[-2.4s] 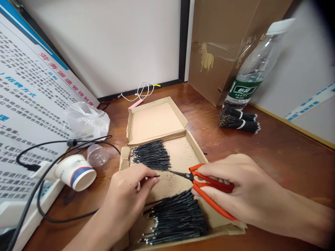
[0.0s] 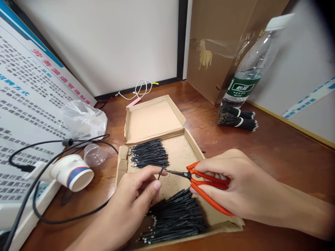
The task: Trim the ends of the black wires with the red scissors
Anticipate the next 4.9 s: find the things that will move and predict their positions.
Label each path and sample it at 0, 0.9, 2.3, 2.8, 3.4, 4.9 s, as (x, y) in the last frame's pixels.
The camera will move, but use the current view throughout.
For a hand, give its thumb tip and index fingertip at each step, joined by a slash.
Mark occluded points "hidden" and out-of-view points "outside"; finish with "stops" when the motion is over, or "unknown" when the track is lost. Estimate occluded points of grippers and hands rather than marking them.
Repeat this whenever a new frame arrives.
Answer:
red-handled scissors: (200, 182) (200, 190) (201, 191) (200, 192) (200, 191) (201, 195)
short black wire: (157, 181) (155, 187) (155, 187) (155, 187) (155, 187) (154, 189)
left hand: (160, 180)/(166, 180) (163, 183)/(170, 194) (163, 183)/(170, 197) (165, 184)/(170, 197) (165, 184)/(170, 194) (169, 189)/(170, 200)
right hand: (195, 180)/(214, 194) (193, 187)/(212, 200) (195, 189)/(217, 202) (195, 190)/(214, 203) (195, 190)/(215, 202) (197, 191)/(217, 207)

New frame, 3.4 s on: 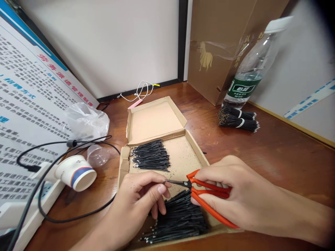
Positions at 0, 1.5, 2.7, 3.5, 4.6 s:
right hand: (196, 190)/(217, 202) (198, 191)/(219, 207) (199, 186)/(208, 201) (200, 188)/(214, 204) (200, 190)/(214, 205)

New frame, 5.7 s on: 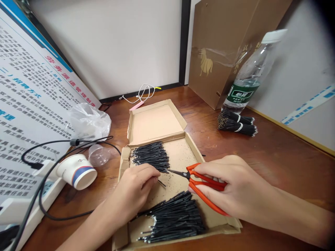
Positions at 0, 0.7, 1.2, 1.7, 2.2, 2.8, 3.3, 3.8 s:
red-handled scissors: (199, 182) (200, 180) (200, 189) (200, 194) stops
short black wire: (152, 176) (156, 171) stops
left hand: (156, 176)/(163, 180) (165, 204)/(167, 208) (163, 189)/(163, 198) (166, 185)/(166, 199) (166, 184)/(166, 195) (166, 184)/(166, 195) (167, 183)/(167, 194) (168, 184)/(169, 197)
right hand: (194, 179)/(194, 185) (197, 178)/(197, 185) (196, 186)/(210, 198) (196, 190)/(217, 205) (194, 192)/(216, 206) (197, 190)/(204, 204) (196, 192)/(213, 206) (195, 191)/(210, 206)

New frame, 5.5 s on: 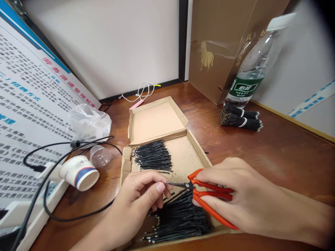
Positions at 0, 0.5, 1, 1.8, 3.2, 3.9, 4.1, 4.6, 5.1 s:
left hand: (167, 182)/(171, 197) (166, 181)/(169, 198) (166, 181)/(170, 199) (167, 182)/(171, 199) (168, 184)/(169, 196) (169, 183)/(169, 192) stops

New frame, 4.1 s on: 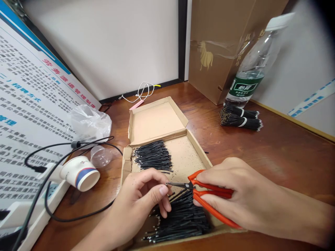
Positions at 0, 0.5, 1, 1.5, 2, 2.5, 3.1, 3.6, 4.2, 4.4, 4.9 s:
red-handled scissors: (204, 192) (204, 193) (205, 192) (206, 192) (205, 190) (205, 189) (205, 183) (204, 182) stops
short black wire: (158, 188) (158, 190) (158, 189) (159, 189) (159, 188) (158, 187) (149, 176) (156, 173) hidden hidden hidden
left hand: (170, 184)/(169, 192) (172, 185)/(168, 192) (171, 185)/(167, 192) (170, 186)/(168, 194) (171, 186)/(169, 193) (170, 185)/(168, 190) (153, 174)/(162, 163) (159, 179)/(167, 181) (158, 179)/(169, 182) (158, 182)/(169, 187) (158, 192)/(157, 199)
right hand: (199, 188)/(217, 202) (200, 191)/(217, 207) (201, 191)/(219, 206) (203, 191)/(221, 207) (200, 189)/(217, 204) (200, 186)/(218, 202) (201, 180)/(202, 187) (200, 179)/(201, 185) (200, 177)/(200, 184) (200, 177)/(203, 187) (199, 177)/(202, 187)

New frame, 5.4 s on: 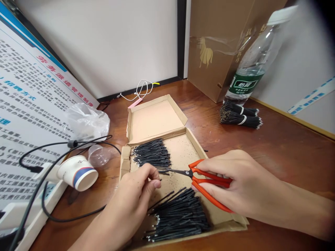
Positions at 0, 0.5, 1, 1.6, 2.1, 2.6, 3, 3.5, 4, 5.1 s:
red-handled scissors: (202, 179) (202, 190) stops
short black wire: (150, 181) (155, 186) stops
left hand: (155, 180)/(157, 189) (165, 182)/(166, 193) (168, 183)/(167, 193) (168, 182)/(166, 190) (168, 182)/(167, 190) (169, 183)/(167, 191) (168, 183)/(169, 194) (168, 183)/(170, 192) (169, 183)/(170, 192) (167, 183)/(171, 196)
right hand: (199, 178)/(205, 187) (199, 188)/(217, 202) (199, 189)/(218, 203) (198, 191)/(214, 203) (199, 190)/(221, 203) (199, 189)/(217, 203) (199, 190)/(222, 205) (199, 191)/(219, 207) stops

